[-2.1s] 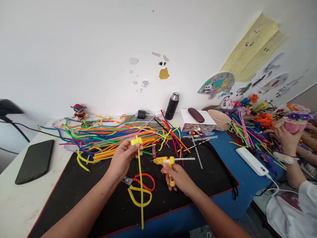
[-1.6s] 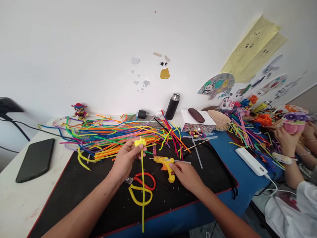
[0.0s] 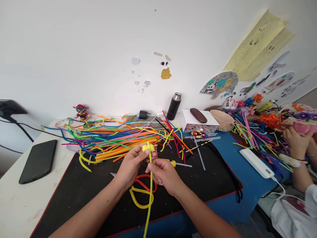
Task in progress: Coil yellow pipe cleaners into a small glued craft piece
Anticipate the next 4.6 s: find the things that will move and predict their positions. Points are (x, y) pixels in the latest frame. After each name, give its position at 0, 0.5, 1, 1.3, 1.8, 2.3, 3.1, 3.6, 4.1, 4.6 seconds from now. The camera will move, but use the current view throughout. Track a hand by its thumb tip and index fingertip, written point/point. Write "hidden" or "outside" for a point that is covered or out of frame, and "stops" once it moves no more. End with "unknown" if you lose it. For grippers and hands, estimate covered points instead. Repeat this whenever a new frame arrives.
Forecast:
yellow pipe cleaner coil with tail: (149, 148) (148, 147) (148, 148) (148, 148) (147, 149) (147, 150) (147, 150) (147, 150) (151, 154) (153, 155)
right hand: (148, 162)/(148, 172) (150, 163)/(152, 175) (148, 166)/(152, 177) (149, 166)/(152, 177) (148, 169)/(152, 179) (148, 170)/(151, 180) (148, 170)/(150, 180) (149, 166)/(149, 170) (152, 158)/(152, 158) (152, 158)/(152, 158)

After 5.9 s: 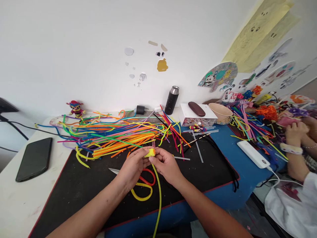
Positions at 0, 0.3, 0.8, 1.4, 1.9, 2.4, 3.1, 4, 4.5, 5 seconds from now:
left hand: (151, 149)/(153, 149) (152, 151)/(154, 149) (152, 152)/(156, 150) (152, 154)/(158, 153) (151, 153)/(156, 152) (153, 155)/(157, 153) (151, 154)/(155, 152) (151, 154)/(156, 152) (151, 152)/(154, 149) (151, 150)/(151, 153)
right hand: (149, 157)/(151, 157) (149, 157)/(150, 157) (150, 158)/(153, 160) (152, 161)/(155, 163) (150, 160)/(153, 164) (150, 162)/(153, 166) (149, 161)/(152, 166) (149, 162)/(152, 166) stops

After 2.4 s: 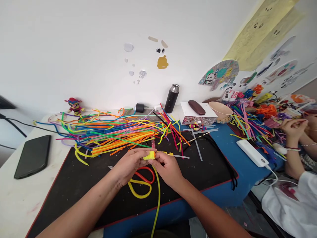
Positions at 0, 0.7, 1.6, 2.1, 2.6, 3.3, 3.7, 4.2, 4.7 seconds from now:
left hand: (152, 153)/(156, 151) (151, 152)/(154, 151) (151, 152)/(155, 150) (150, 150)/(154, 147) (150, 148)/(150, 151) (150, 148)/(149, 149) (152, 151)/(150, 152) stops
right hand: (149, 160)/(152, 164) (148, 159)/(152, 164) (148, 161)/(152, 164) (148, 161)/(151, 165) (150, 161)/(153, 166) (153, 156)/(153, 149) (149, 161)/(148, 150) (149, 160)/(150, 153) (149, 160)/(151, 155)

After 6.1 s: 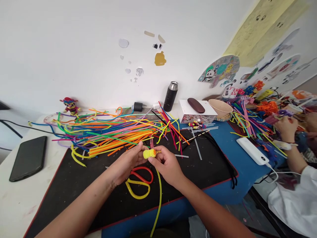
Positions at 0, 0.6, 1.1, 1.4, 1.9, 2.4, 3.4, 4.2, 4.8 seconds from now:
yellow pipe cleaner coil with tail: (150, 153) (150, 153) (149, 154) (149, 154) (147, 152) (139, 143) (137, 150) (138, 157) (138, 156)
left hand: (144, 142)/(149, 152) (147, 162)/(149, 150) (149, 160)/(151, 155) (149, 160)/(151, 155) (146, 156)/(147, 152) (138, 146)/(138, 143) (136, 152)/(136, 148) (134, 157)/(138, 155) (134, 158)/(135, 153)
right hand: (149, 158)/(151, 154) (149, 157)/(152, 154) (149, 158)/(151, 155) (148, 158)/(151, 155) (147, 156)/(149, 153) (143, 152)/(143, 153) (133, 157)/(139, 162) (141, 154)/(143, 156) (140, 149)/(145, 153)

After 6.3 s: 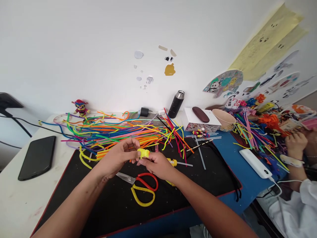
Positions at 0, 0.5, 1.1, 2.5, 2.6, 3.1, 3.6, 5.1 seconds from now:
yellow pipe cleaner coil with tail: (144, 153) (144, 168) (141, 155) (145, 169) (144, 166) (144, 157) (148, 157) (146, 171)
left hand: (143, 154)/(139, 148) (140, 170)/(143, 162) (138, 156)/(138, 150) (141, 171)/(144, 164) (140, 169)/(143, 162) (142, 160)/(141, 155) (147, 160)/(145, 152) (142, 173)/(146, 166)
right hand: (139, 160)/(137, 166) (146, 162)/(147, 164) (145, 160)/(148, 165) (148, 166)/(150, 169) (149, 164)/(150, 166) (147, 162)/(151, 169) (145, 164)/(140, 169) (152, 170)/(153, 174)

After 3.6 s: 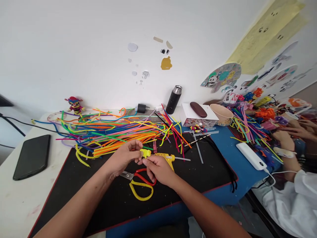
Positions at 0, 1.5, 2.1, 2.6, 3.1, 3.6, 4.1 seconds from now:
yellow pipe cleaner coil with tail: (146, 153) (144, 167) (143, 158) (146, 156) (146, 158) (148, 160) (147, 161)
left hand: (144, 156)/(142, 148) (140, 169)/(144, 162) (139, 160)/(140, 154) (146, 153)/(144, 150) (147, 162)/(150, 155) (151, 159)/(151, 159) (145, 163)/(150, 163)
right hand: (142, 160)/(138, 165) (150, 165)/(151, 170) (145, 166)/(147, 162) (146, 161)/(146, 163) (144, 165)/(149, 169) (148, 165)/(153, 170) (148, 167)/(156, 172)

